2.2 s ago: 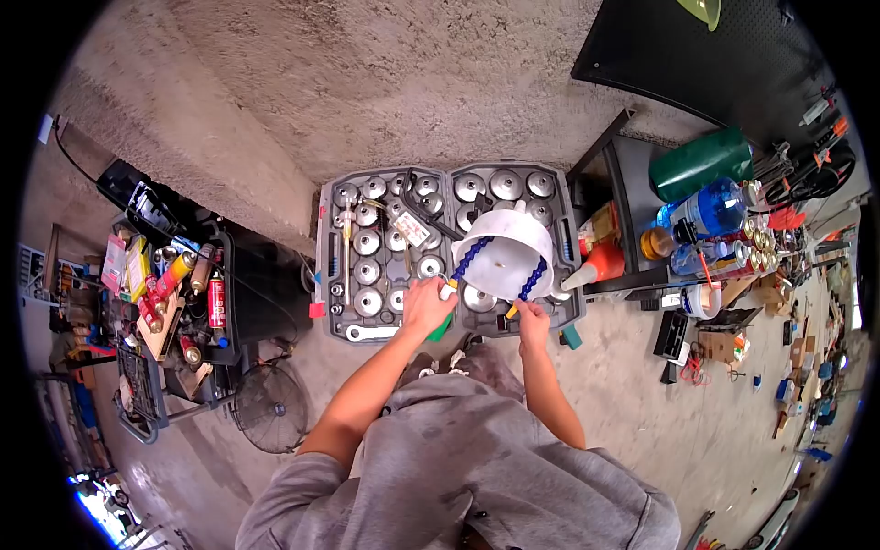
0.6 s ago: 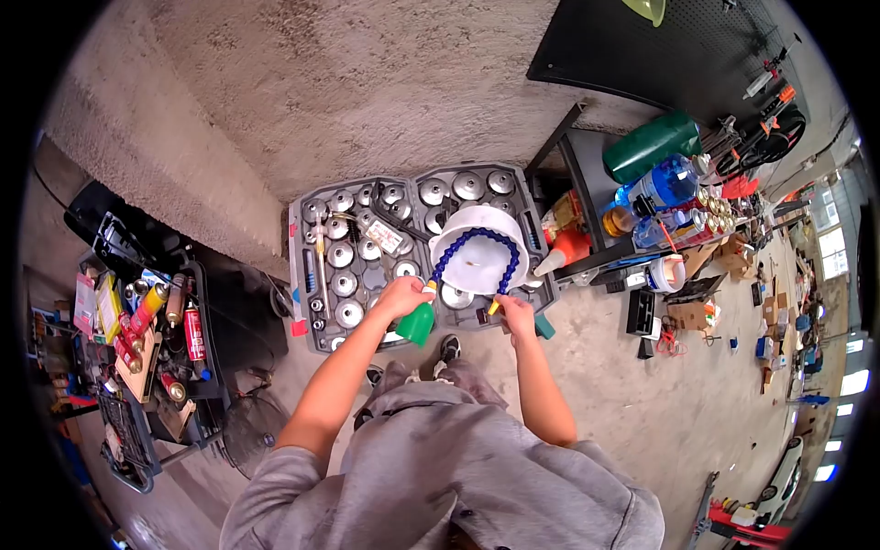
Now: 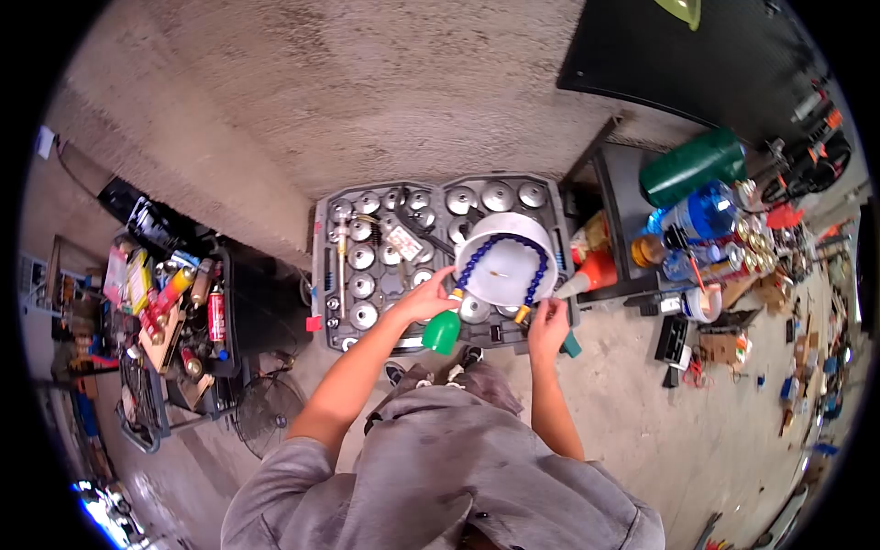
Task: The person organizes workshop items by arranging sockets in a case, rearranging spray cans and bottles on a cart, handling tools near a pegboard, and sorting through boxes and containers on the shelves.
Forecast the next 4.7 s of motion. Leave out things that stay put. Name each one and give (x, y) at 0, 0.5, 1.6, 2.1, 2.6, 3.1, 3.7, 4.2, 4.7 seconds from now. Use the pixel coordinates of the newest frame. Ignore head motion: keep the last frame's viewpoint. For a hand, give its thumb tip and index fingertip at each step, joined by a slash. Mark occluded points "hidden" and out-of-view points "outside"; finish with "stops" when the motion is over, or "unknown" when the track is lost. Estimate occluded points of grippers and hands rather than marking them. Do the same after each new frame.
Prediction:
blue flexible hose with green funnel end: (505, 236) (496, 227) (335, 210) (346, 211) (337, 219) stops
large white funnel: (506, 260) (506, 257) (346, 232) (359, 227) (352, 224) stops
left hand: (459, 306)/(452, 269) (454, 299)/(452, 267) (322, 286)/(315, 265) (333, 285)/(322, 262) (321, 277)/(298, 264) (487, 310)/(477, 286) (501, 265)/(496, 251) stops
right hand: (543, 300)/(552, 298) (552, 285)/(559, 278) (390, 239)/(396, 229) (394, 274)/(405, 259) (517, 313)/(523, 309) (506, 304)/(513, 295) (510, 304)/(517, 292) (525, 321)/(530, 308) (526, 321)/(530, 308)

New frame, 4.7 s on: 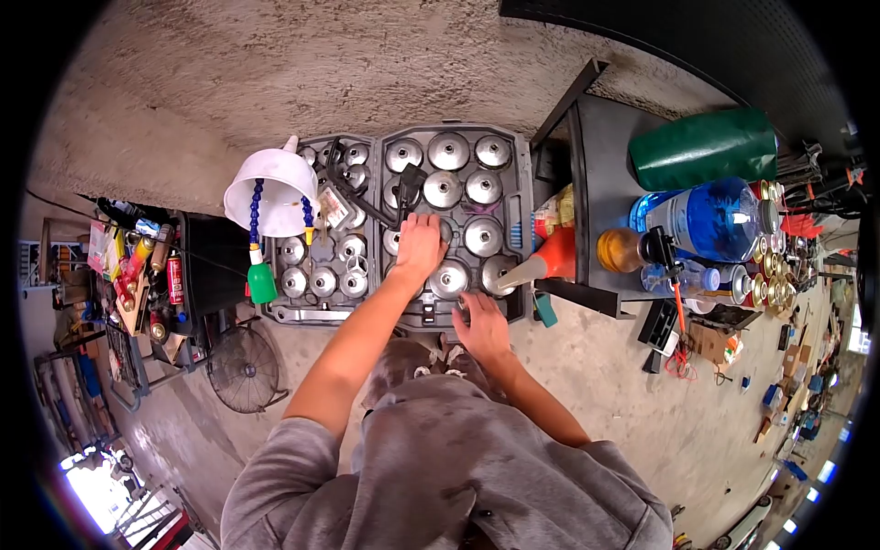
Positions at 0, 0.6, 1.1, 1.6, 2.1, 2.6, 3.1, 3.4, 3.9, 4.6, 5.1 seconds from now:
left hand: (441, 243)/(434, 224) (443, 244)/(431, 223) (332, 311)/(316, 299) (364, 239)/(360, 228) (374, 245)/(370, 227) (337, 252)/(345, 237) (331, 260)/(330, 244) (353, 176)/(354, 166) (354, 179)/(355, 173) (318, 289)/(316, 281) (317, 288)/(315, 280)
right hand: (456, 311)/(463, 295) (445, 310)/(450, 295) (396, 211)/(411, 217) (385, 214)/(402, 223) (377, 231)/(382, 251) (386, 320)/(387, 321) (406, 332)/(416, 328) (397, 325)/(405, 322) (390, 331)/(400, 327) (343, 306)/(355, 283) (347, 262)/(353, 252)

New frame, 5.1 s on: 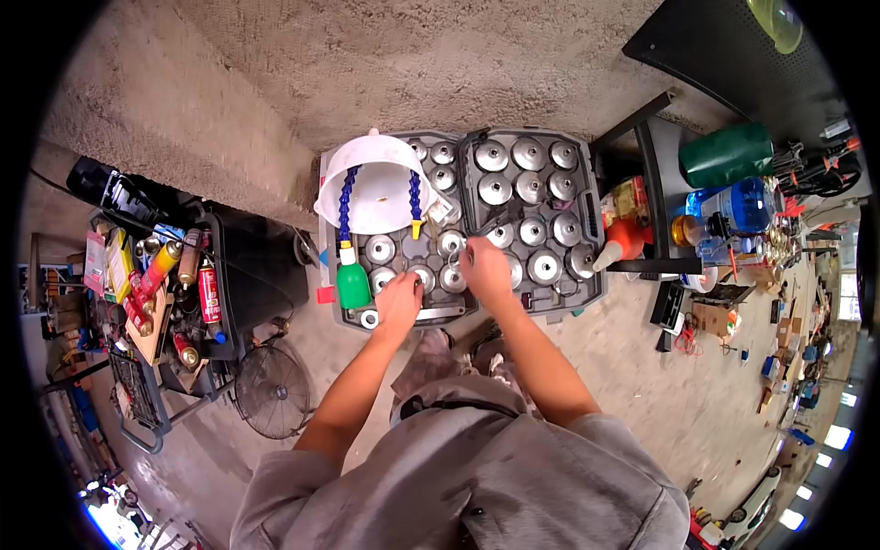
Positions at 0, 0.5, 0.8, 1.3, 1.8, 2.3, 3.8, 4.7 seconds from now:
silver cup-shaped filter socket: (441, 177) (438, 179) (440, 163) (426, 266) (418, 245) (456, 229) (443, 171) (446, 181)
left hand: (421, 286)/(415, 278) (431, 322)/(422, 308) (425, 317)/(415, 301) (427, 293)/(416, 281) (421, 287)/(408, 276) (438, 272)/(431, 260) (437, 289)/(429, 271) (435, 283)/(429, 268)
right hand: (463, 254)/(466, 245) (441, 182)/(445, 175) (441, 171)/(447, 160) (429, 271)/(432, 258) (415, 250)/(422, 245) (462, 233)/(468, 222) (447, 173)/(448, 163) (492, 203)/(495, 190)

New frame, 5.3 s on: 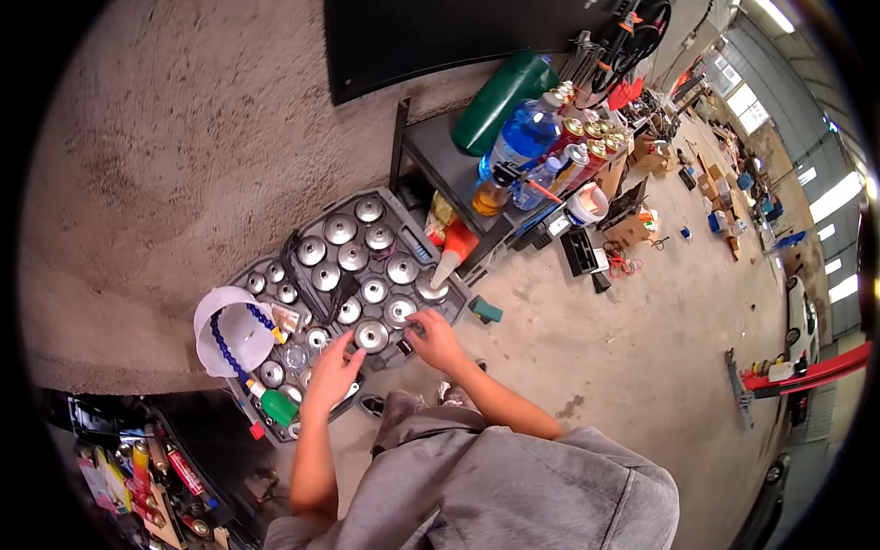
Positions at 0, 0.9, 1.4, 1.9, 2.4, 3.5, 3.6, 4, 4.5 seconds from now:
amber oil can with orange spout: (491, 195) (491, 195) (487, 200) (426, 135) (419, 117) (445, 150) stops
curved dark green sheet: (500, 100) (500, 100) (500, 100) (500, 100) (500, 100) (503, 96) (494, 96) (492, 98) (474, 107)
left hand: (362, 353)/(347, 334) (511, 188)/(486, 160) (506, 193)/(491, 168) (434, 117)/(404, 109) (436, 111)/(412, 106) (457, 139)/(430, 130) (463, 141)/(432, 124) (471, 176)/(429, 165) (466, 212)/(424, 212)
right hand: (409, 331)/(409, 318) (587, 199)/(587, 195) (564, 115)/(565, 91) (549, 115)/(544, 93) (546, 116)/(544, 97) (561, 54)/(558, 54) (553, 59)/(549, 58) (543, 61)/(540, 60) (527, 65)/(524, 65)

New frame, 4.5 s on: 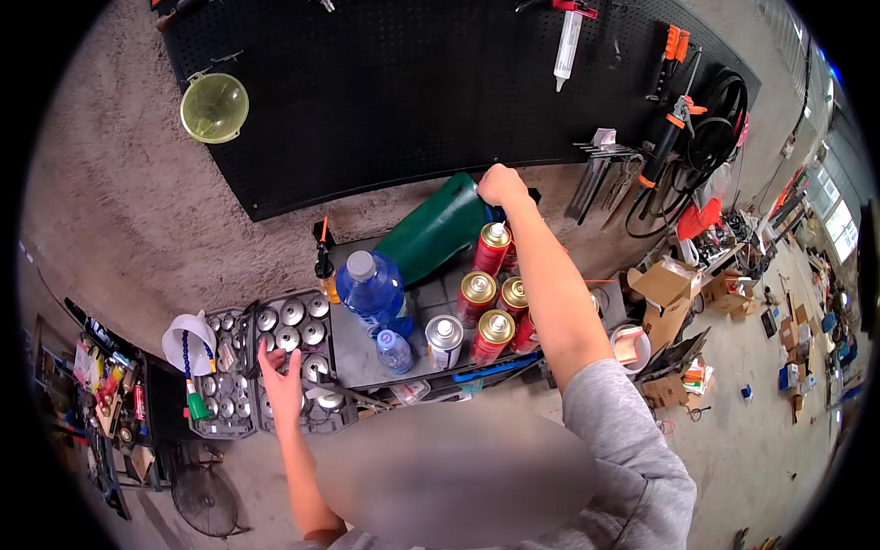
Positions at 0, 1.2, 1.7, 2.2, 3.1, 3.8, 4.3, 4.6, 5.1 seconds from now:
curved dark green sheet: (433, 230) (266, 150) (245, 325) (288, 358) stops
large bottle of blue washer fluid: (373, 291) (373, 291) (373, 291) (373, 291) (373, 291) (365, 264) (349, 226) (351, 231) (341, 224)
left hand: (296, 353)/(265, 338) (232, 300)/(228, 286) (200, 406)/(200, 399) (259, 454)/(258, 451) (323, 323)/(307, 289) (334, 326)/(323, 298) (313, 357)/(299, 329) (317, 362)/(305, 335) (380, 371)/(369, 340)
right hand: (483, 184)/(486, 183) (199, 111)/(205, 100) (194, 289)/(197, 282) (279, 417)/(282, 412) (359, 277)/(371, 250) (342, 216)/(370, 201) (326, 177)/(349, 169) (324, 187)/(352, 173) (392, 354)/(391, 333)

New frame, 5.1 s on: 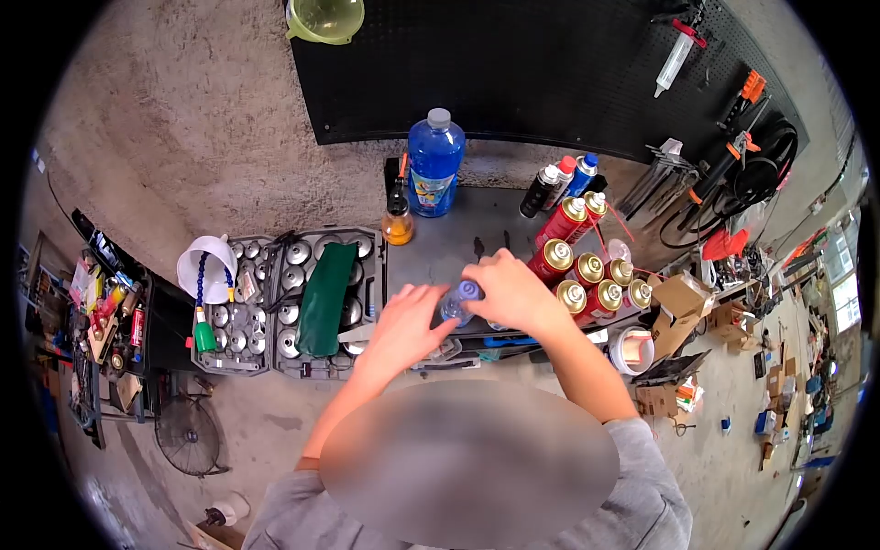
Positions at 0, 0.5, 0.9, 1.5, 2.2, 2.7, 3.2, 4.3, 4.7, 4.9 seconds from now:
small clear water bottle: (458, 304) (415, 257) (404, 252) (404, 242) stops
silver and white spray can: (511, 307) (511, 307) (511, 307) (511, 307) (511, 260) (479, 185) (477, 189) (474, 183) (484, 183) (484, 183)
left hand: (456, 322)/(448, 289) (391, 254)/(375, 231) (390, 234)/(384, 217) (371, 241)/(361, 223) (491, 305)/(476, 270) (358, 323)/(302, 294) (327, 342)/(279, 321) (292, 336)/(252, 316) (430, 331)/(429, 288) (517, 316)/(514, 278)
right hand: (471, 307)/(472, 285) (417, 245)/(423, 226) (411, 236)/(413, 226) (525, 225)/(532, 198) (521, 266)/(527, 226) (476, 175)/(492, 157) (480, 183)/(492, 156) (483, 175)/(475, 145) (645, 226)/(651, 202) (655, 289)/(656, 275)

